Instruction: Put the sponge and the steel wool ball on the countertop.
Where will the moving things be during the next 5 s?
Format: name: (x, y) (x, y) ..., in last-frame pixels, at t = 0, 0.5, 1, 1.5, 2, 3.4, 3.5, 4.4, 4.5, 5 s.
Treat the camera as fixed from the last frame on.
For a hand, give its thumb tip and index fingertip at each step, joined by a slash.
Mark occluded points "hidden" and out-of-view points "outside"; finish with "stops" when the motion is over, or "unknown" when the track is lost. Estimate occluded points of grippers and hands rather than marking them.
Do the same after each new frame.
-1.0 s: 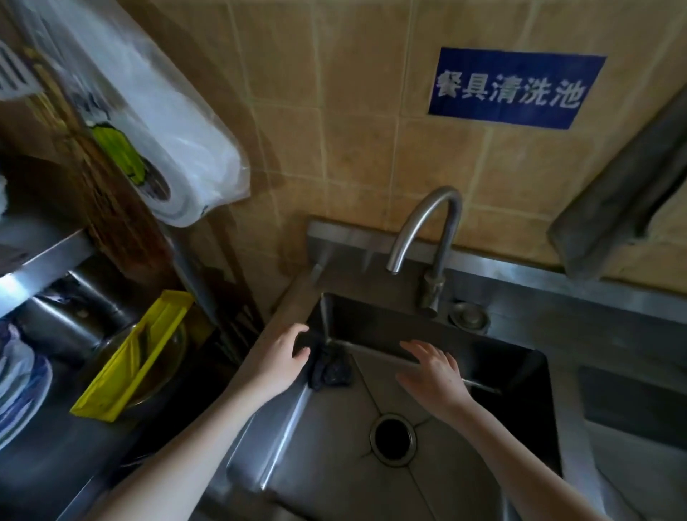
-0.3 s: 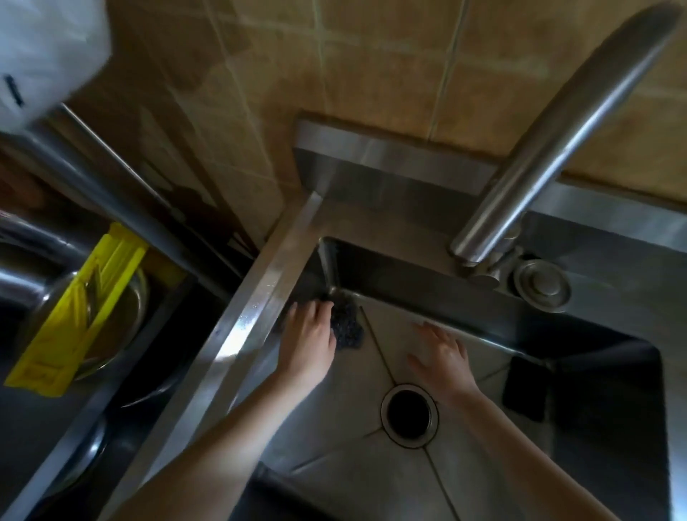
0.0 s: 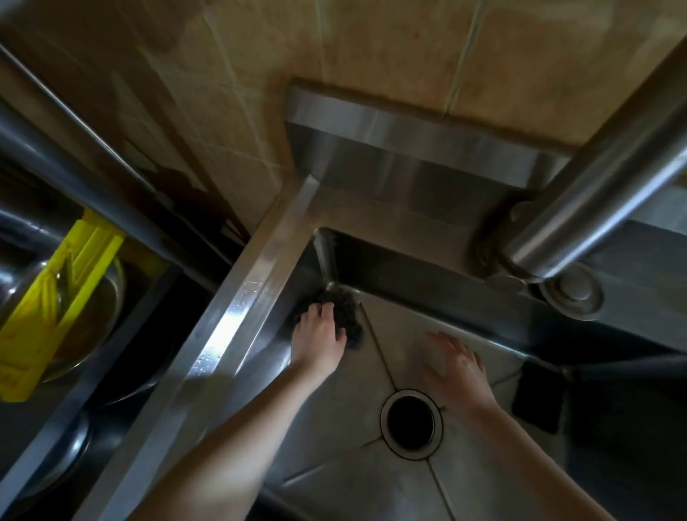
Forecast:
steel wool ball: (338, 316) (352, 321) (359, 331) (394, 337) (399, 344) (335, 365) (333, 374) (48, 451) outside hidden
dark green sponge pad: (539, 396) (539, 396) (539, 396) (545, 391) (538, 387) (509, 462) (500, 439) (346, 477) (259, 497) hidden
left hand: (342, 326)/(330, 303) (372, 334)/(357, 313) (367, 349)/(359, 310) (401, 351)/(399, 315) (407, 355)/(405, 319) (340, 394)/(331, 333) (334, 405)/(327, 340) outside outside unknown
right hand: (420, 365)/(428, 330) (439, 386)/(445, 353) (467, 405)/(475, 371) (518, 401)/(535, 378) (514, 403)/(543, 387) (497, 454)/(501, 461) (486, 462)/(498, 429) outside/(359, 417) outside/(280, 425) unknown

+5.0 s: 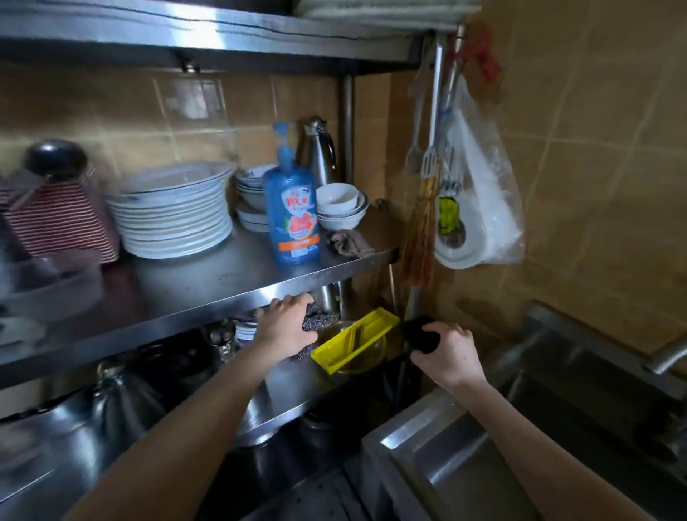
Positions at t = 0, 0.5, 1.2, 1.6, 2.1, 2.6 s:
steel wool ball: (315, 322) (176, 299) (164, 282) (175, 281) (169, 279) (161, 283)
dark green sponge pad: (420, 334) (293, 299) (233, 261) stops
left hand: (314, 332)/(308, 301) (179, 315)/(168, 282) (169, 291)/(150, 270) (185, 285)/(167, 267) (173, 281)/(154, 266) (162, 296)/(143, 274)
right hand: (414, 353)/(421, 328) (289, 319)/(297, 298) (227, 276)/(240, 260) (226, 272)/(241, 258) (227, 268)/(241, 255) (237, 279)/(248, 260)

